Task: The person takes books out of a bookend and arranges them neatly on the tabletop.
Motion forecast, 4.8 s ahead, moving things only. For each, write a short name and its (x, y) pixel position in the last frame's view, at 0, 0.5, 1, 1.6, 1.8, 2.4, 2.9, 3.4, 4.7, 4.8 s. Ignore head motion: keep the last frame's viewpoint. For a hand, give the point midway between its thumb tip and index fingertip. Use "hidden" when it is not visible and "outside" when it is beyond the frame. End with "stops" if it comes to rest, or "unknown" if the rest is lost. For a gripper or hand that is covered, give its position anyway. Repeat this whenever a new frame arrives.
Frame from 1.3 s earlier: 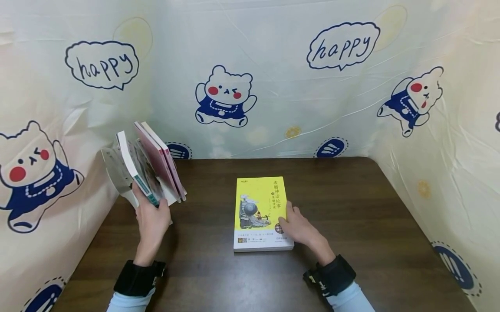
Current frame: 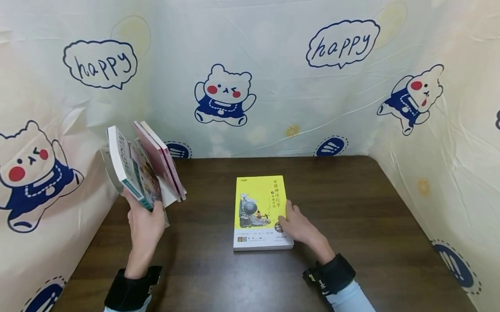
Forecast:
teal and white JINGDIAN storybook: (136, 172) (135, 173) (135, 173) (136, 173) (137, 173) (142, 175) (146, 176) (154, 176) (181, 175) (183, 174)
left hand: (133, 188) (132, 190) (132, 191) (134, 192) (136, 192) (142, 197) (148, 199) (153, 197) (177, 194) (178, 194)

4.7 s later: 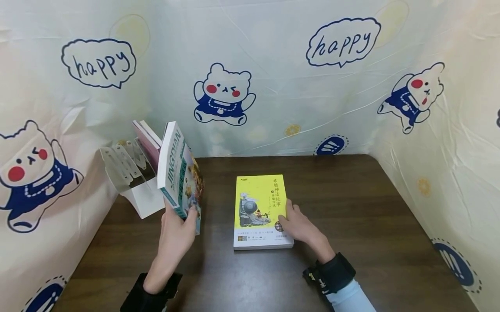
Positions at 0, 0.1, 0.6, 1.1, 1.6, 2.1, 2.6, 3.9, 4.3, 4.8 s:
teal and white JINGDIAN storybook: (180, 175) (183, 174) (189, 173) (197, 174) (203, 174) (208, 175) (211, 178) (217, 182) (223, 187) (231, 191)
left hand: (177, 194) (178, 193) (184, 191) (191, 191) (197, 191) (202, 194) (206, 195) (208, 192) (212, 192) (217, 196)
right hand: (277, 208) (277, 208) (277, 208) (277, 208) (277, 208) (278, 209) (277, 208) (263, 193) (255, 191) (249, 188)

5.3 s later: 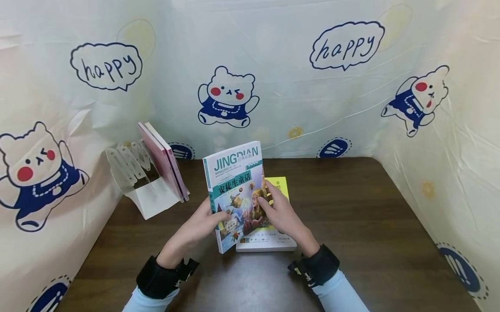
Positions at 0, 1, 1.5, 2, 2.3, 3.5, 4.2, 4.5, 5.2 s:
teal and white JINGDIAN storybook: (236, 194) (240, 195) (241, 194) (243, 194) (244, 193) (248, 195) (253, 197) (255, 198) (262, 202)
left hand: (222, 199) (217, 191) (216, 190) (218, 192) (218, 191) (213, 190) (217, 193) (218, 193) (228, 196)
right hand: (252, 188) (255, 192) (257, 192) (259, 194) (260, 193) (260, 193) (266, 196) (268, 198) (275, 201)

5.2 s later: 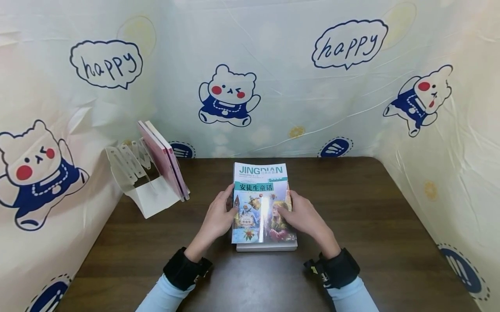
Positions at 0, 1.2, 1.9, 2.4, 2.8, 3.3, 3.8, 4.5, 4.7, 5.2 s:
left hand: (229, 195) (235, 207) (235, 210) (235, 211) (235, 212) (235, 212) (234, 208) (204, 186) (191, 182) (174, 185)
right hand: (276, 200) (278, 206) (277, 208) stops

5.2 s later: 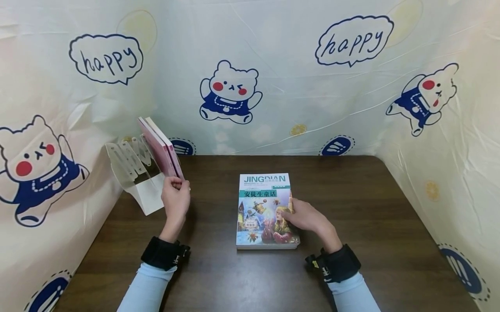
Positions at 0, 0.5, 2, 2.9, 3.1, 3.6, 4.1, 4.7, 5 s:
left hand: (175, 182) (165, 177) (160, 168) (159, 171) stops

